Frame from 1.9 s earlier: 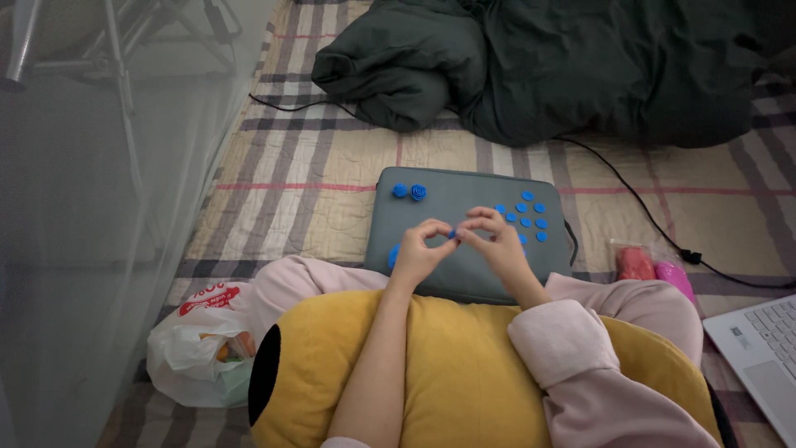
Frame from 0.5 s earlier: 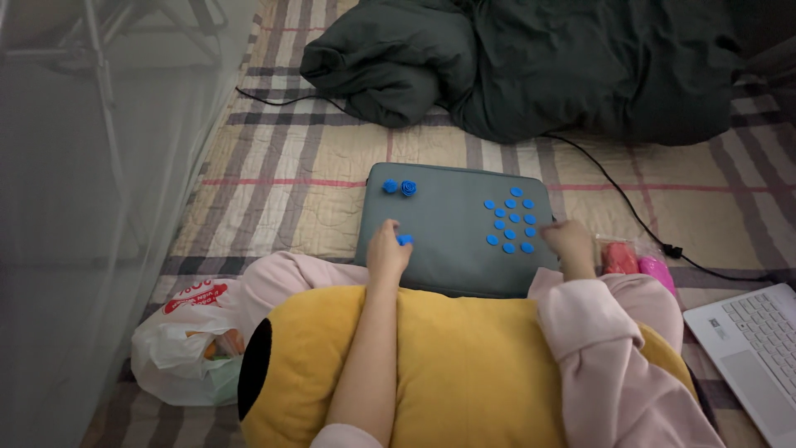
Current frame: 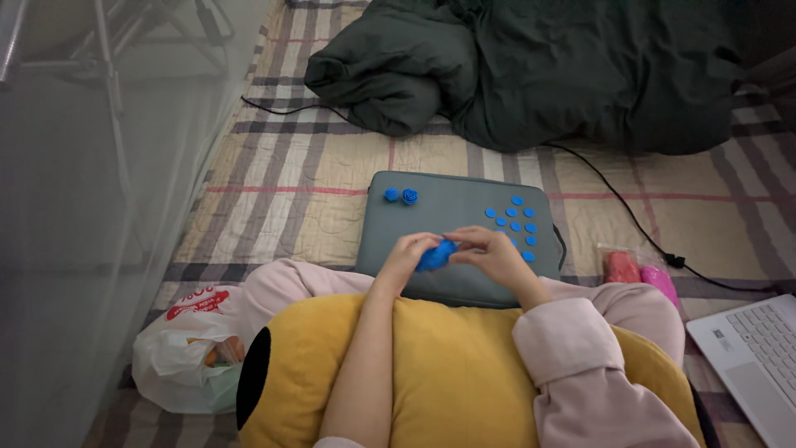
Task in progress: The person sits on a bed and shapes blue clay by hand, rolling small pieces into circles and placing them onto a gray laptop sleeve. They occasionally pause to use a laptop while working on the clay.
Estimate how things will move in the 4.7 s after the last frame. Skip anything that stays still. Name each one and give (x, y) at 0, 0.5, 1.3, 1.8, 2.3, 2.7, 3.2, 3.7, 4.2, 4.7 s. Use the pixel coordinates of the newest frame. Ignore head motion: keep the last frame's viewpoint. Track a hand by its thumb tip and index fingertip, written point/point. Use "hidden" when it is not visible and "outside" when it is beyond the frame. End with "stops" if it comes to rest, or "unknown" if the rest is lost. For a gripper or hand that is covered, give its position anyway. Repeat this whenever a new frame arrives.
large lump of blue clay: (435, 255) (433, 261) (417, 244) (402, 237) (406, 241) (411, 244) (413, 242) hidden hidden hidden
left hand: (435, 238)/(439, 236) (451, 242)/(448, 249) (422, 220)/(420, 227) (415, 246)/(393, 229) (408, 259)/(398, 233) (414, 261)/(405, 230) (430, 262)/(401, 225) (386, 207)/(417, 198) (369, 218)/(407, 201) (369, 215)/(410, 200)
right hand: (451, 260)/(448, 234) (451, 253)/(453, 244) (499, 212)/(491, 216) (473, 228)/(477, 231) (467, 234)/(468, 232) (465, 236)/(463, 231) (465, 236)/(466, 229) (421, 258)/(421, 250) (423, 249)/(423, 247) (427, 251)/(424, 246)

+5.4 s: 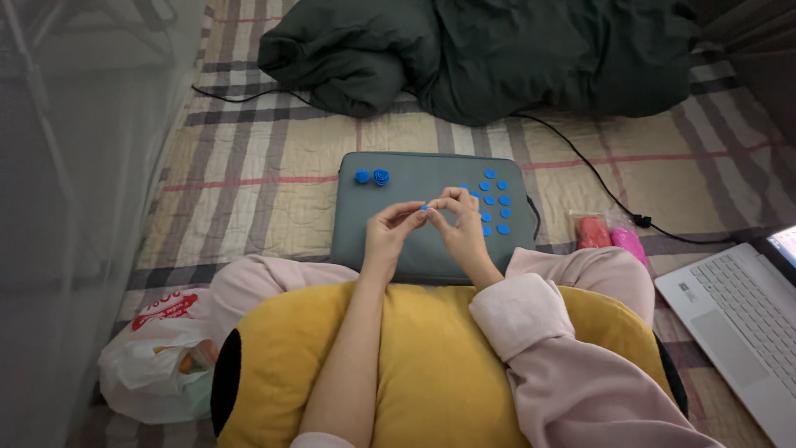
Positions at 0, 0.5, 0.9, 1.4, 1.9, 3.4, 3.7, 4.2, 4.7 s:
left hand: (427, 216)/(422, 204) (428, 221)/(419, 199) (425, 220)/(422, 212) (424, 218)/(423, 212) (432, 225)/(427, 218) (434, 231)/(427, 221) (431, 227)/(426, 221) (429, 226)/(425, 222) (428, 221)/(424, 216)
right hand: (424, 211)/(425, 210) (428, 213)/(426, 211) (428, 214)/(427, 204) (431, 209)/(429, 207) (430, 211)/(426, 215) (432, 219)/(431, 217) (433, 214)/(427, 209) (428, 221)/(426, 207) (450, 194)/(433, 198)

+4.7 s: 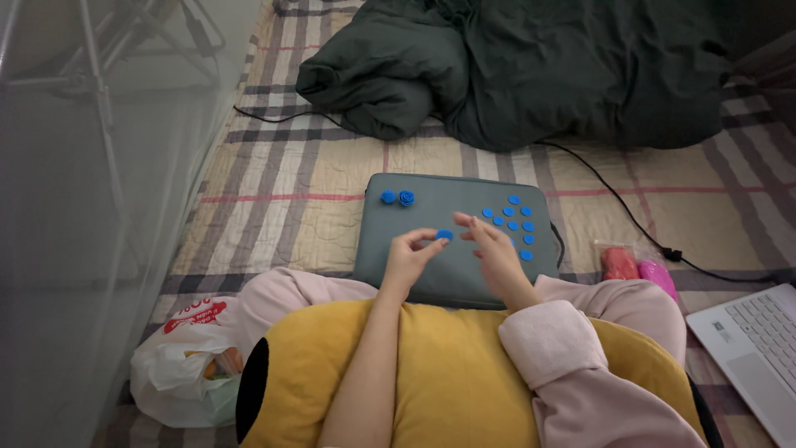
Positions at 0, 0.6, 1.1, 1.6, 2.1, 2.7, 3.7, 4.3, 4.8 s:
large lump of blue clay: (398, 249) (398, 249) (407, 248) (443, 261) (439, 262) (440, 258) (408, 256) (422, 268) hidden
small blue clay disc: (444, 235) (492, 249) (488, 267) stops
left hand: (449, 244)/(445, 238) (433, 234)/(422, 221) (413, 258)/(401, 235) (436, 256)/(446, 236) (452, 261)/(446, 245) (448, 249)/(441, 239) (418, 255)/(410, 246) (420, 247)/(411, 243) (382, 216)/(412, 211)
right hand: (472, 219)/(454, 222) (502, 245)/(508, 247) (510, 240)/(507, 237) (457, 254)/(454, 232) (453, 252)/(451, 246) (484, 223)/(479, 215) (472, 232)/(463, 223) (470, 232)/(463, 220) (436, 248)/(439, 249)

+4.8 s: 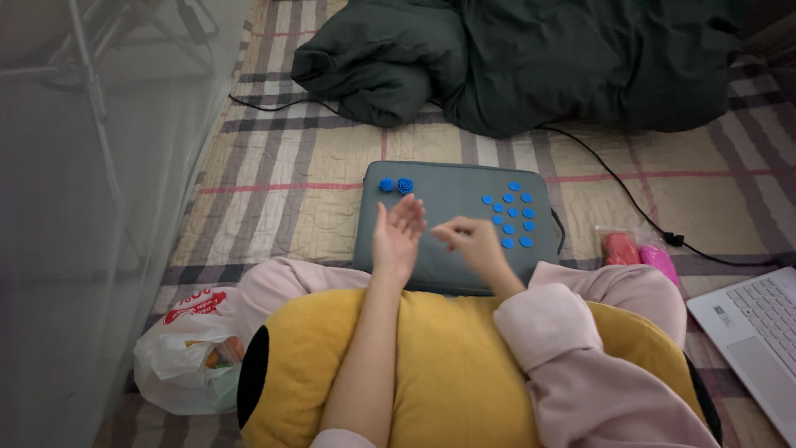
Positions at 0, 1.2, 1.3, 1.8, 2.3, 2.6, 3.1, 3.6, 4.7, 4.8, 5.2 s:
small blue clay disc: hidden (409, 247) (416, 237) (440, 216) (442, 222) (446, 219) (448, 223) (448, 227) stops
left hand: (379, 200)/(409, 195) (360, 202)/(404, 185) (387, 200)/(414, 188) (439, 221)/(436, 214) (442, 227)/(435, 213) (447, 226)/(443, 221) (451, 236)/(445, 223) (449, 237)/(446, 230) stops
right hand: (433, 231)/(436, 232) (412, 248)/(411, 241) (417, 242)/(419, 233) (443, 221)/(444, 221) (444, 220)/(444, 219) (448, 217)/(448, 220) (452, 219)/(451, 219) (448, 225)/(449, 223) (449, 229)/(450, 225) (451, 226)/(452, 228) (447, 231)/(448, 230)

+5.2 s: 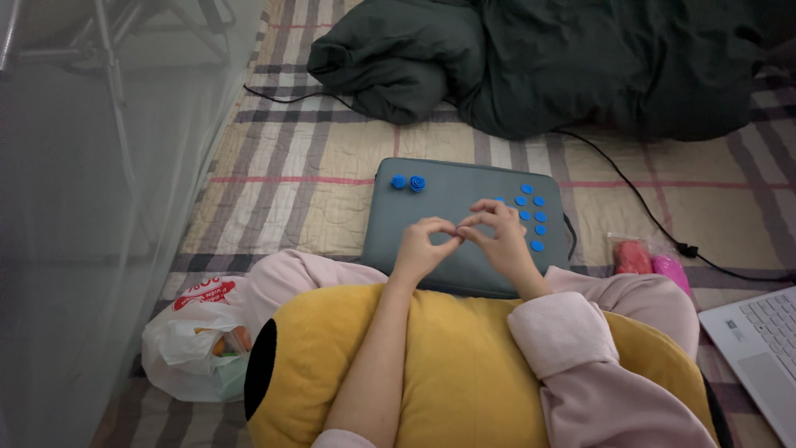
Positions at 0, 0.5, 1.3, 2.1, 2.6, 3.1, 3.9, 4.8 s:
large lump of blue clay: hidden hidden hidden hidden hidden (457, 247) (444, 249) (440, 250)
small blue clay disc: (456, 230) (454, 229) (457, 227) (516, 255) (511, 254) hidden hidden hidden
left hand: (462, 240)/(458, 233) (462, 237)/(457, 231) (464, 240)/(460, 234) (449, 296)/(444, 287) (436, 281)/(435, 286) (457, 261)/(448, 231) (464, 260)/(452, 246) (458, 240)/(449, 246)
right hand: (460, 231)/(461, 230) (457, 233)/(461, 223) (459, 228)/(460, 222) (519, 248)/(535, 253) (524, 236)/(530, 235) (473, 235)/(469, 228) (462, 250)/(457, 240) (459, 247)/(454, 232)

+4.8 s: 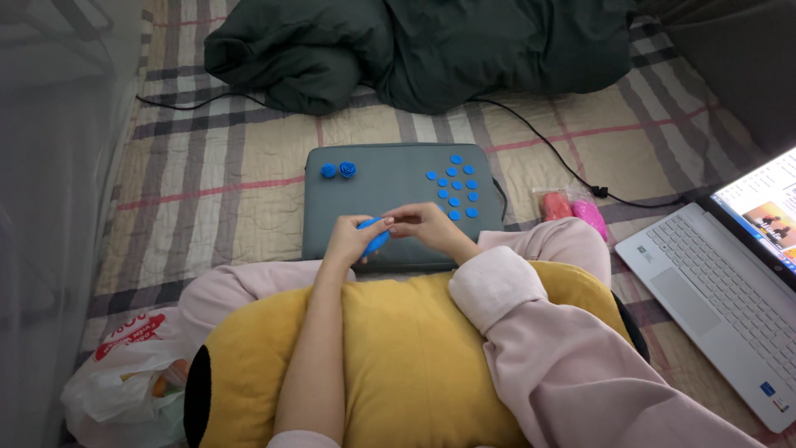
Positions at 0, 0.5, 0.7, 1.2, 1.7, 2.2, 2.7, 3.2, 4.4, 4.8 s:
large lump of blue clay: (373, 235) (371, 234) (354, 231) (372, 229) (375, 233) (366, 227) (363, 227) (361, 225) (338, 208) (334, 208)
left hand: (389, 223)/(383, 230) (390, 214)/(383, 218) (363, 207)/(358, 210) (379, 206)/(378, 214) (385, 206)/(383, 215) (373, 203)/(372, 210) (368, 200)/(367, 211) (362, 197)/(362, 209) (292, 203)/(322, 196) (283, 213)/(317, 195)
right hand: (391, 230)/(384, 215) (386, 217)/(388, 218) (416, 193)/(412, 196) (390, 215)/(388, 205) (388, 207)/(385, 209) (409, 196)/(399, 191) (394, 214)/(393, 215) (387, 226)/(390, 229) (340, 248)/(341, 248) (342, 246)/(354, 251)

